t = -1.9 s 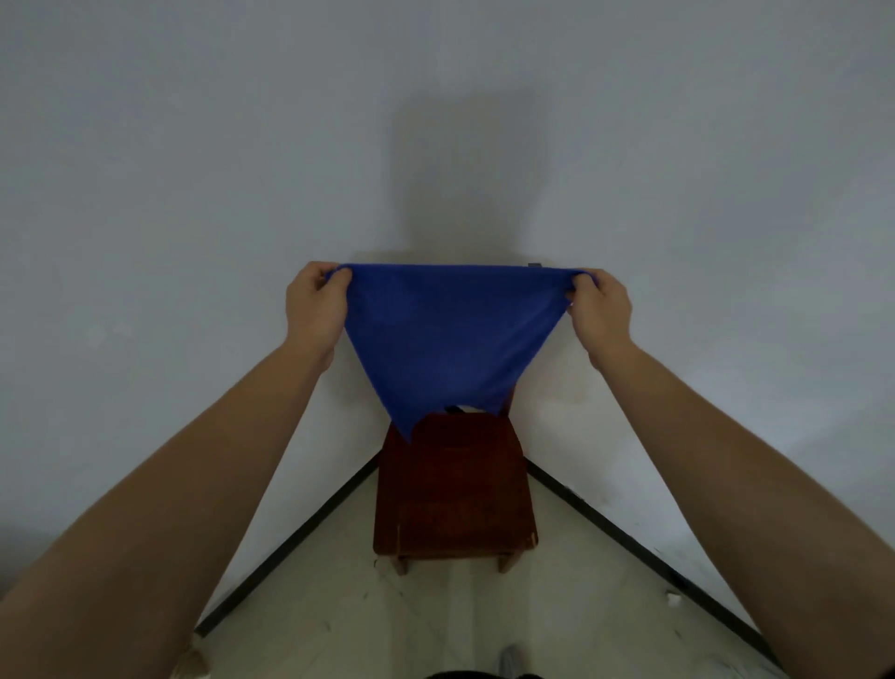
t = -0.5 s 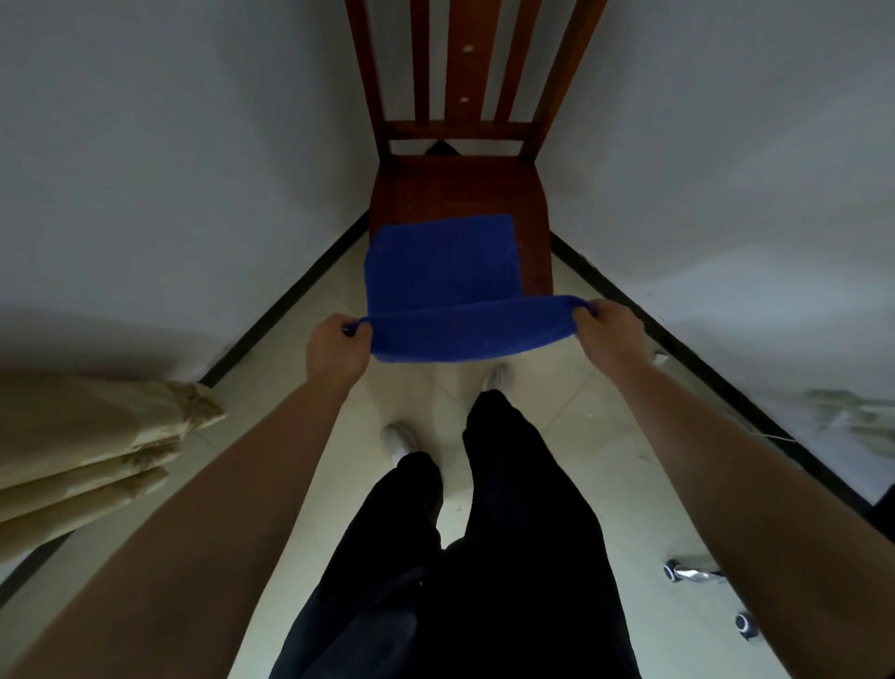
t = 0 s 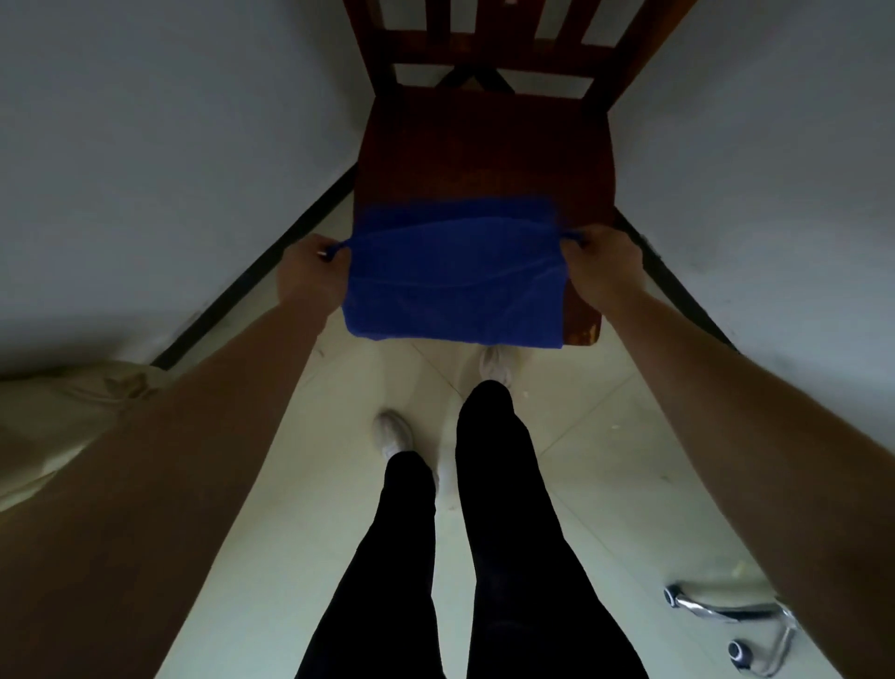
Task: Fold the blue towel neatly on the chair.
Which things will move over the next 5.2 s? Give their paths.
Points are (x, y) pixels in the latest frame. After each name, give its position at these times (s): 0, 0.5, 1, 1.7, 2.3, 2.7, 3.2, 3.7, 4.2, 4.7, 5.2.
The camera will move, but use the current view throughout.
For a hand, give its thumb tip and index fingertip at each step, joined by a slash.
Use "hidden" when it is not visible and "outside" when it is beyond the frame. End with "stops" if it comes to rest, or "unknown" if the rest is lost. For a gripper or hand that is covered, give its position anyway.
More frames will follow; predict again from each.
blue towel: (456, 276) (460, 266) (458, 278) (524, 59) (464, 284) (464, 288) (467, 256) (463, 247) (479, 251) (505, 245) (443, 247)
left hand: (341, 248)/(338, 248) (368, 225)/(362, 209) (368, 252)/(367, 242) outside (334, 359)/(352, 349) (358, 349)/(358, 338) (356, 204)/(354, 200) (363, 174)/(334, 158) (463, 305)/(477, 214) (480, 252)/(460, 192) (346, 224)/(367, 237)
right hand: (570, 237)/(568, 241) (555, 213)/(563, 177) (535, 243)/(542, 231) (765, 30)/outside (577, 368)/(572, 352) (579, 363)/(573, 351) (574, 224)/(577, 221) (566, 213)/(577, 239) (558, 273)/(568, 268) (571, 233)/(583, 212) (389, 275)/(407, 232)

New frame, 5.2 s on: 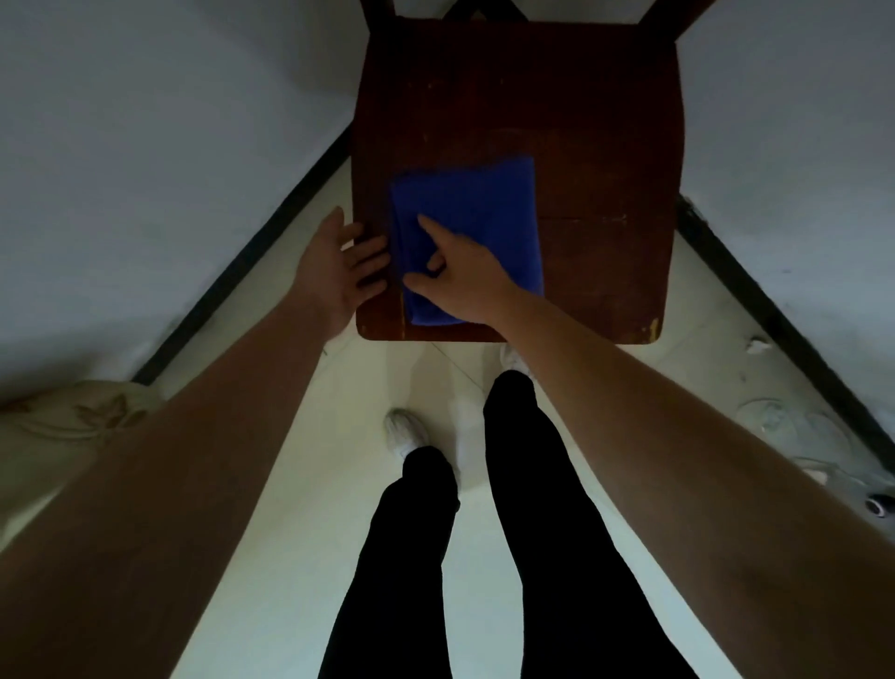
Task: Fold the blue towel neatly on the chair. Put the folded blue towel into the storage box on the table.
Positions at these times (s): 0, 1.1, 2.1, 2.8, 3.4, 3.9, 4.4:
blue towel: (470, 235) (487, 282) hidden hidden outside outside outside
left hand: (344, 213)/(371, 227) (436, 278)/(433, 223) unknown
right hand: (404, 275)/(422, 217) (540, 284)/(524, 243) unknown

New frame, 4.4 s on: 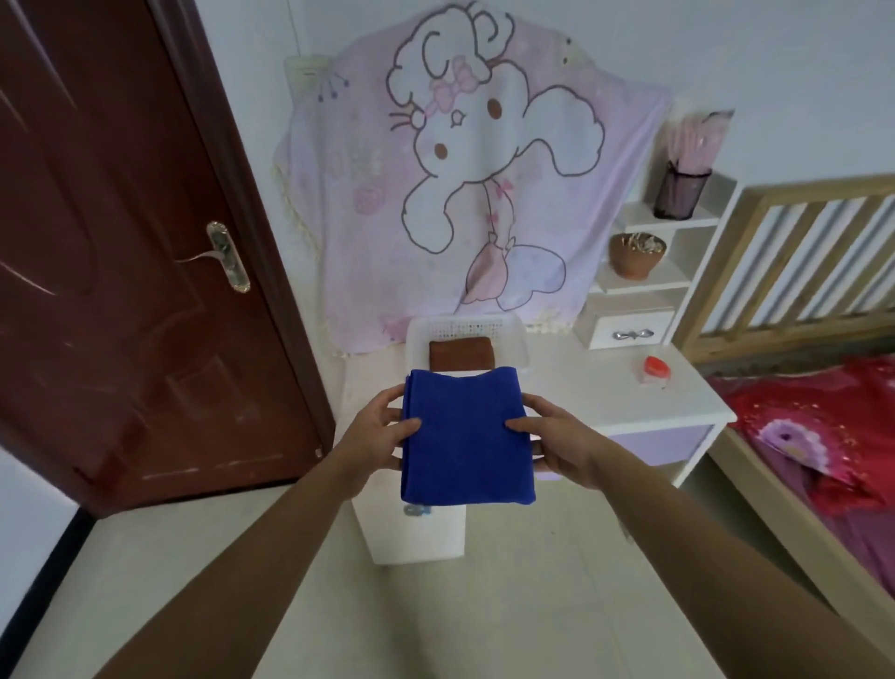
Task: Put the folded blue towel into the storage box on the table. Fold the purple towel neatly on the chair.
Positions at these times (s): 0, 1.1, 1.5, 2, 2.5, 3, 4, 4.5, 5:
blue towel: (467, 437) (464, 339) (462, 337) (457, 337) (461, 312) (461, 312) hidden hidden hidden
left hand: (424, 417)/(415, 386) (434, 345)/(427, 342) (433, 346)/(429, 343) (442, 372)/(440, 341) (451, 325)/(456, 299) (621, 312)/(632, 290) unknown
right hand: (507, 424)/(502, 398) (486, 348)/(486, 347) (491, 349)/(494, 347) (485, 367)/(477, 337) (520, 332)/(518, 301) (686, 342)/(727, 321) unknown

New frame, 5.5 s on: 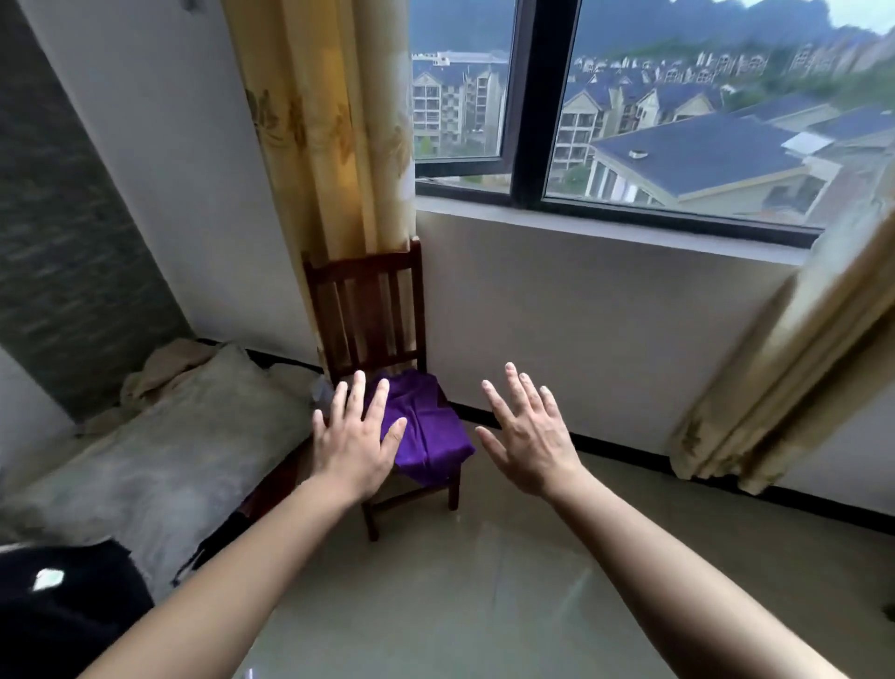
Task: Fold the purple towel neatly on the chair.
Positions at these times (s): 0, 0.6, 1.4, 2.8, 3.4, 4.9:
purple towel: (422, 427) (422, 427) (411, 420) (403, 386) (388, 318) (368, 272)
left hand: (404, 416)/(382, 379) (424, 314)/(408, 300) (413, 465)/(400, 470) (379, 408)/(375, 412) (330, 288)/(323, 282) (318, 237)/(314, 243)
right hand: (481, 429)/(491, 388) (475, 307)/(479, 300) (452, 425)/(456, 418) (450, 366)/(464, 374) (431, 270)/(426, 261) (433, 222)/(430, 228)

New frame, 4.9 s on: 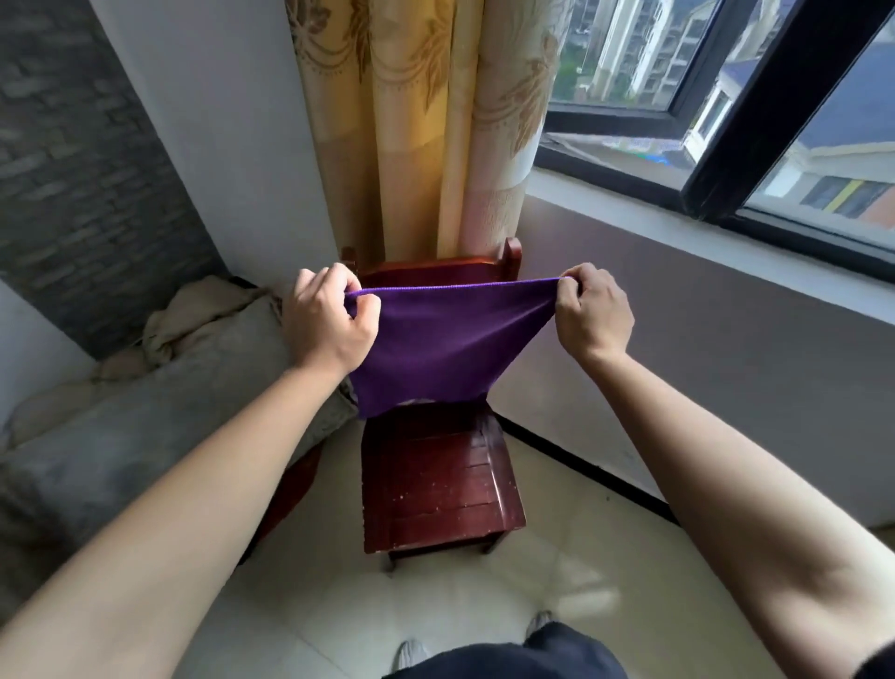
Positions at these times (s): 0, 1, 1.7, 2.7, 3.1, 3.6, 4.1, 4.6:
purple towel: (438, 342) (478, 555) (460, 520) (433, 486) (437, 483) (439, 487) (428, 490) (430, 486)
left hand: (358, 296)/(351, 303) outside (397, 581)/(402, 578) (365, 475)/(363, 477) (380, 502)/(380, 497) (378, 499)/(371, 496) (353, 471)/(346, 466) (383, 497)/(383, 494)
right hand: (573, 279)/(561, 284) (596, 610)/(583, 613) (548, 519)/(536, 514) (465, 429)/(466, 423) (462, 442)/(453, 431) (463, 448)/(455, 439) (455, 448)/(445, 435) (461, 440)/(462, 436)

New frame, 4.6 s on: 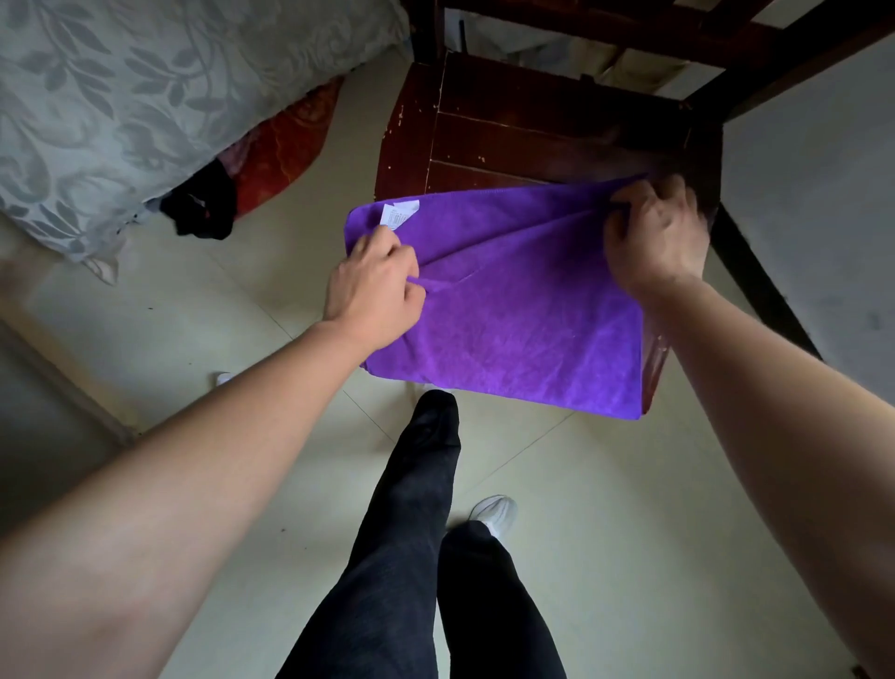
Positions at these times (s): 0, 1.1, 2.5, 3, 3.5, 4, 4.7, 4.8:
purple towel: (506, 294) (500, 287) (742, 240) (564, 336) (530, 368) (607, 247) (538, 367) (524, 389)
left hand: (405, 286)/(407, 277) (363, 206)/(351, 202) (327, 69)/(362, 40) (396, 422)/(410, 413) (390, 445)/(389, 454) (341, 101)/(352, 98) (383, 420)/(387, 415) (381, 455)/(395, 452)
right hand: (619, 216)/(622, 199) (627, 180)/(647, 169) outside (712, 448)/(692, 421) (680, 460)/(676, 469) outside (727, 460)/(714, 436) (693, 487)/(663, 461)

